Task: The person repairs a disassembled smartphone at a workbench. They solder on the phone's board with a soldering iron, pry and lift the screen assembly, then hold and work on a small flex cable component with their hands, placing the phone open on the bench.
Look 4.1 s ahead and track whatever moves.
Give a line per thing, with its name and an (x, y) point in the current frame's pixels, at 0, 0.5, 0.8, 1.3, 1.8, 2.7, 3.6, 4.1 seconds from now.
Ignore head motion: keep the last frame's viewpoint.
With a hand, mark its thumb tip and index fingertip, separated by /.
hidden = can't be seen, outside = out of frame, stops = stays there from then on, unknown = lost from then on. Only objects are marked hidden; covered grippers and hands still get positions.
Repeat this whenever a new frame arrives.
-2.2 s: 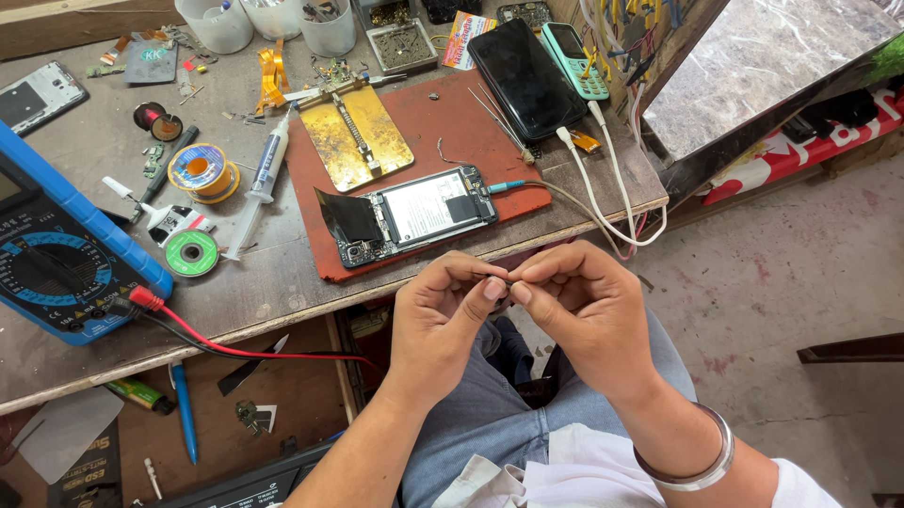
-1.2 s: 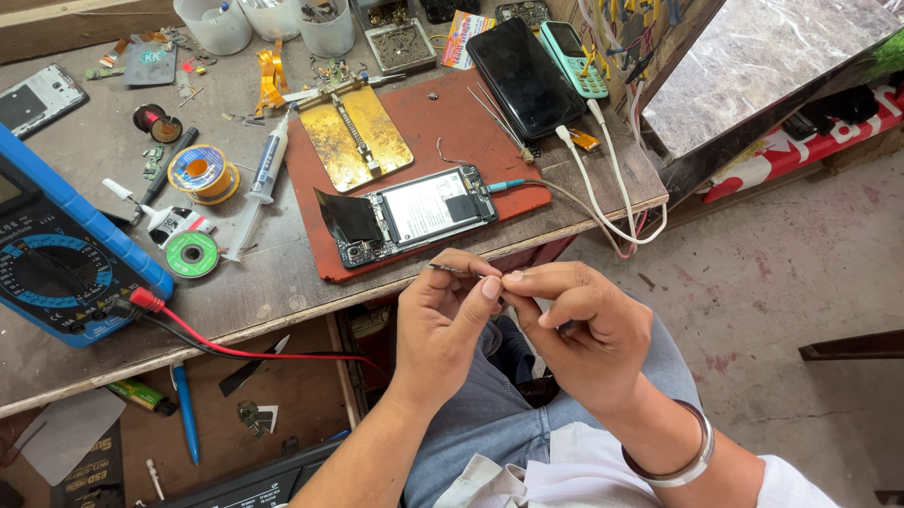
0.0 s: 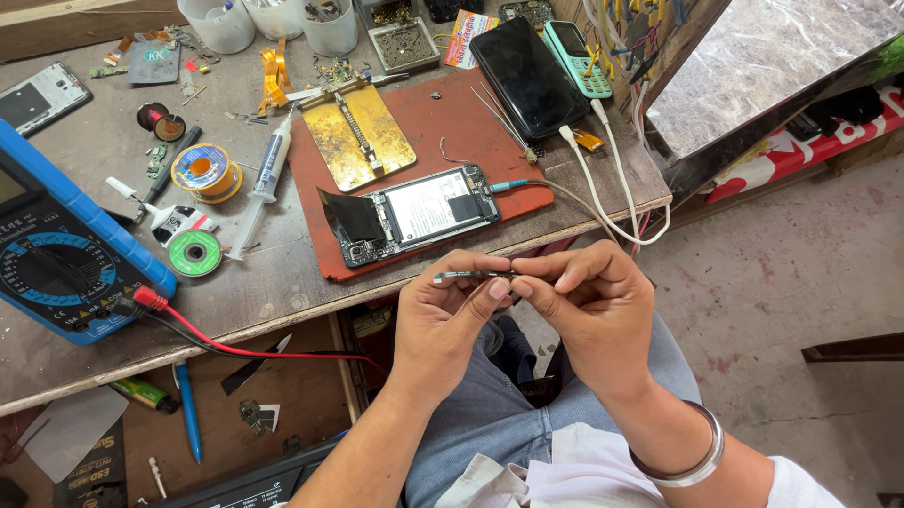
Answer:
small black flex cable: (476, 274) (465, 277) (465, 276) (473, 275) (479, 271) (490, 288) (499, 297) (507, 285)
left hand: (497, 286)/(505, 265) (496, 290)/(496, 281) (493, 289)/(494, 280) (498, 297)/(496, 267) (490, 291)/(496, 266) (508, 296)/(510, 283) (514, 307)/(520, 294) (504, 297)/(502, 285)
right hand: (531, 284)/(566, 281) (516, 300)/(555, 316) (516, 300)/(554, 313) (523, 298)/(557, 292) (527, 289)/(559, 285) (532, 291)/(553, 280) (545, 284)/(549, 280) (530, 296)/(536, 275)

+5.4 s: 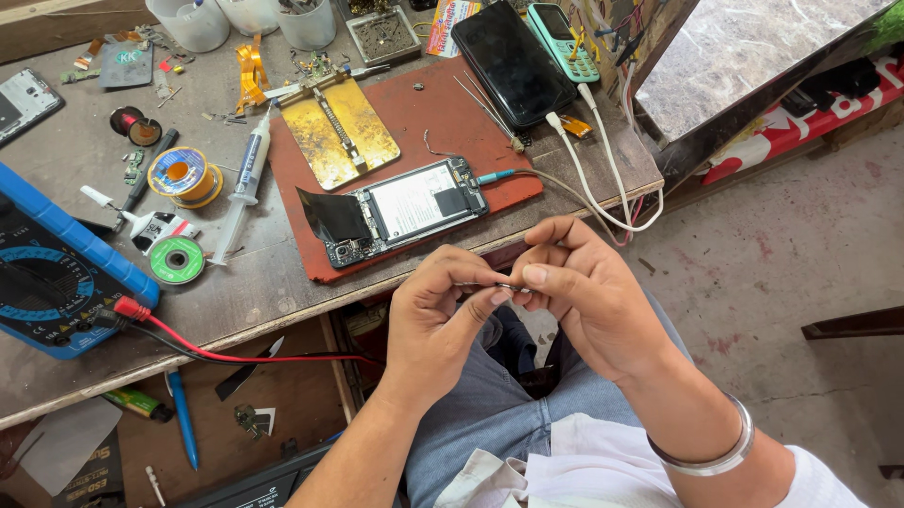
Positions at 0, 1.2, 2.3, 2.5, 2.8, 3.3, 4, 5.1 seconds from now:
small black flex cable: (497, 285) (511, 271) (488, 258) (493, 256) (497, 254) (513, 250) stops
left hand: (504, 295)/(499, 283) (510, 301)/(503, 285) (487, 283)/(486, 264) (487, 283)/(485, 256) (490, 282)/(489, 268) (498, 293)/(502, 268) (488, 286)/(490, 267) (489, 283)/(478, 265)
right hand: (540, 268)/(533, 239) (526, 294)/(543, 277) (533, 268)/(544, 241) (523, 285)/(536, 252) (518, 288)/(532, 252) (520, 282)/(538, 247) (512, 285)/(548, 256) (514, 282)/(549, 266)

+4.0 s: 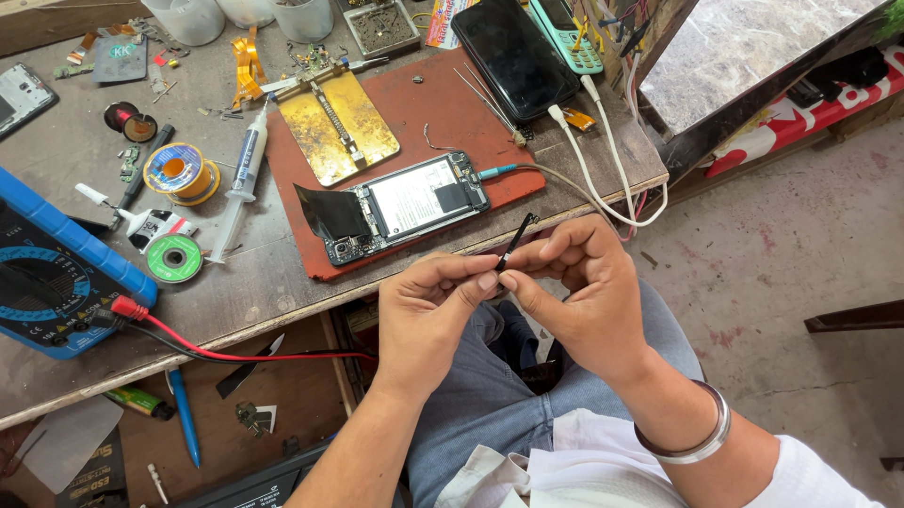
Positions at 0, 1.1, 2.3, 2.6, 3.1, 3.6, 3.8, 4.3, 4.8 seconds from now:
left hand: (490, 282)/(492, 263) (492, 279)/(480, 260) (501, 287)/(481, 283) (491, 280)/(468, 276) (495, 284)/(468, 283) (501, 290)/(462, 297) (502, 287)/(453, 287) (481, 271)/(446, 273) (489, 276)/(451, 276)
right hand: (514, 281)/(551, 251) (517, 277)/(552, 261) (520, 276)/(567, 272) (527, 270)/(560, 252) (519, 279)/(556, 260) (519, 282)/(568, 278) (525, 276)/(574, 273) (528, 265)/(548, 248) (525, 262)/(537, 236)

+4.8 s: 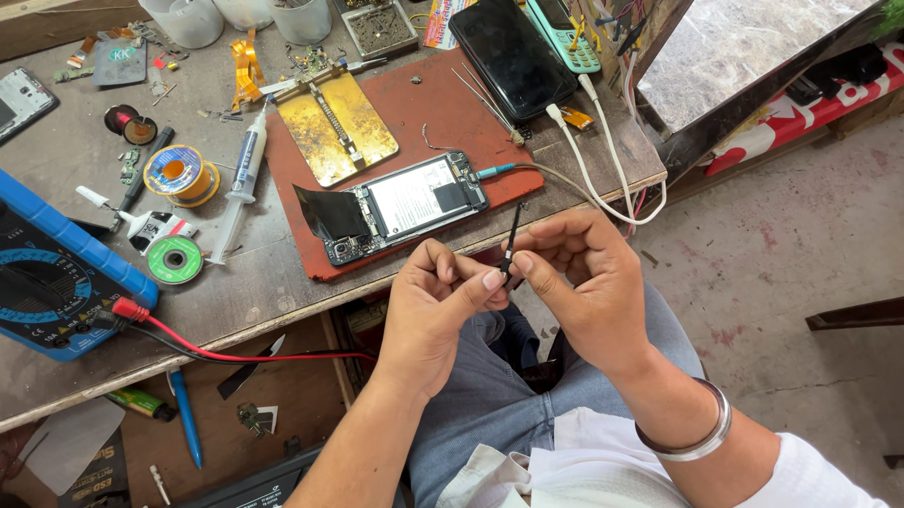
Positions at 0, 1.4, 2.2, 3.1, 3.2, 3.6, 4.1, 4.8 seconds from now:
small black flex cable: (510, 246) (495, 248) (470, 270) (475, 276) (477, 279) stops
left hand: (489, 275)/(451, 275) (491, 274)/(485, 257) (484, 282)/(488, 271) (497, 290)/(500, 272) (499, 293)/(501, 272) (502, 297)/(506, 281) (497, 294)/(500, 275) (501, 293)/(500, 275)
right hand: (524, 260)/(536, 234) (519, 274)/(532, 243) (526, 282)/(537, 251) (527, 279)/(543, 256) (529, 280)/(547, 256) (529, 285)/(553, 254) (516, 306)/(539, 247) (526, 281)/(544, 265)

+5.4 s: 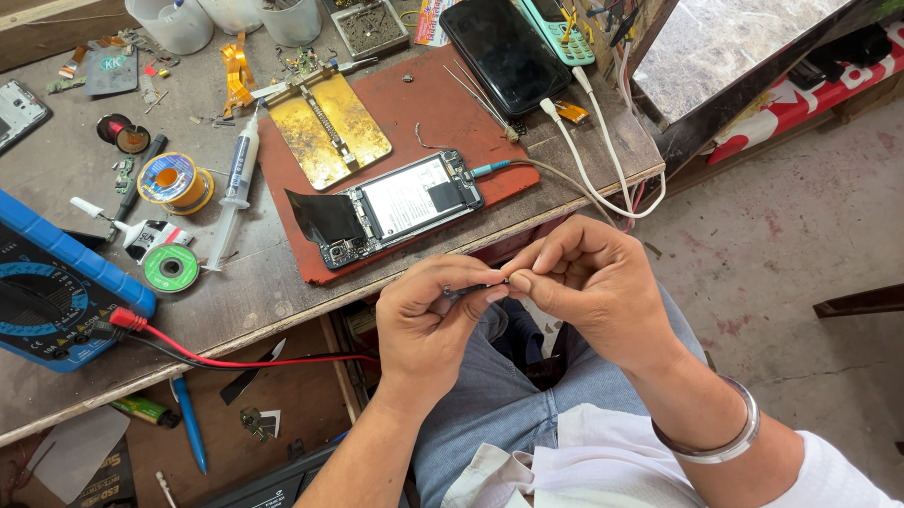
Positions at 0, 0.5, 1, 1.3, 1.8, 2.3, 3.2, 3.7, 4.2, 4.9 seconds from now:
right hand: (533, 280)/(547, 266) (525, 279)/(544, 268) (524, 277)/(544, 269) (526, 277)/(546, 269) (523, 275)/(544, 269) (524, 277)/(544, 268) (519, 285)/(551, 274) (516, 291)/(544, 287) (515, 286)/(548, 298) (535, 259)/(563, 238)

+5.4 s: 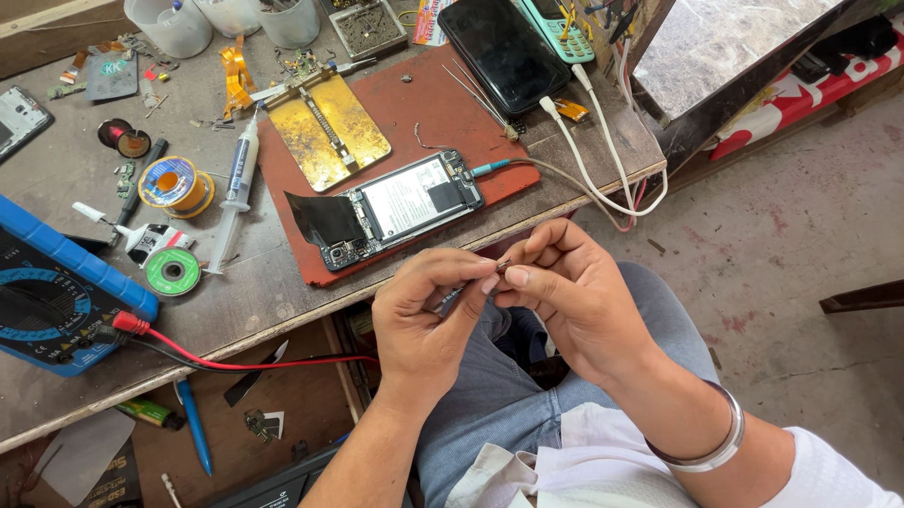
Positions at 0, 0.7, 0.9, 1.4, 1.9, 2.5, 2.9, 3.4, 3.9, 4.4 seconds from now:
right hand: (523, 268)/(530, 251) (520, 273)/(545, 263) (520, 271)/(543, 262) (520, 273)/(550, 260) (527, 265)/(540, 252) (526, 277)/(528, 247) (519, 286)/(532, 264) (527, 277)/(540, 251) (520, 279)/(539, 258) (515, 288)/(533, 269)

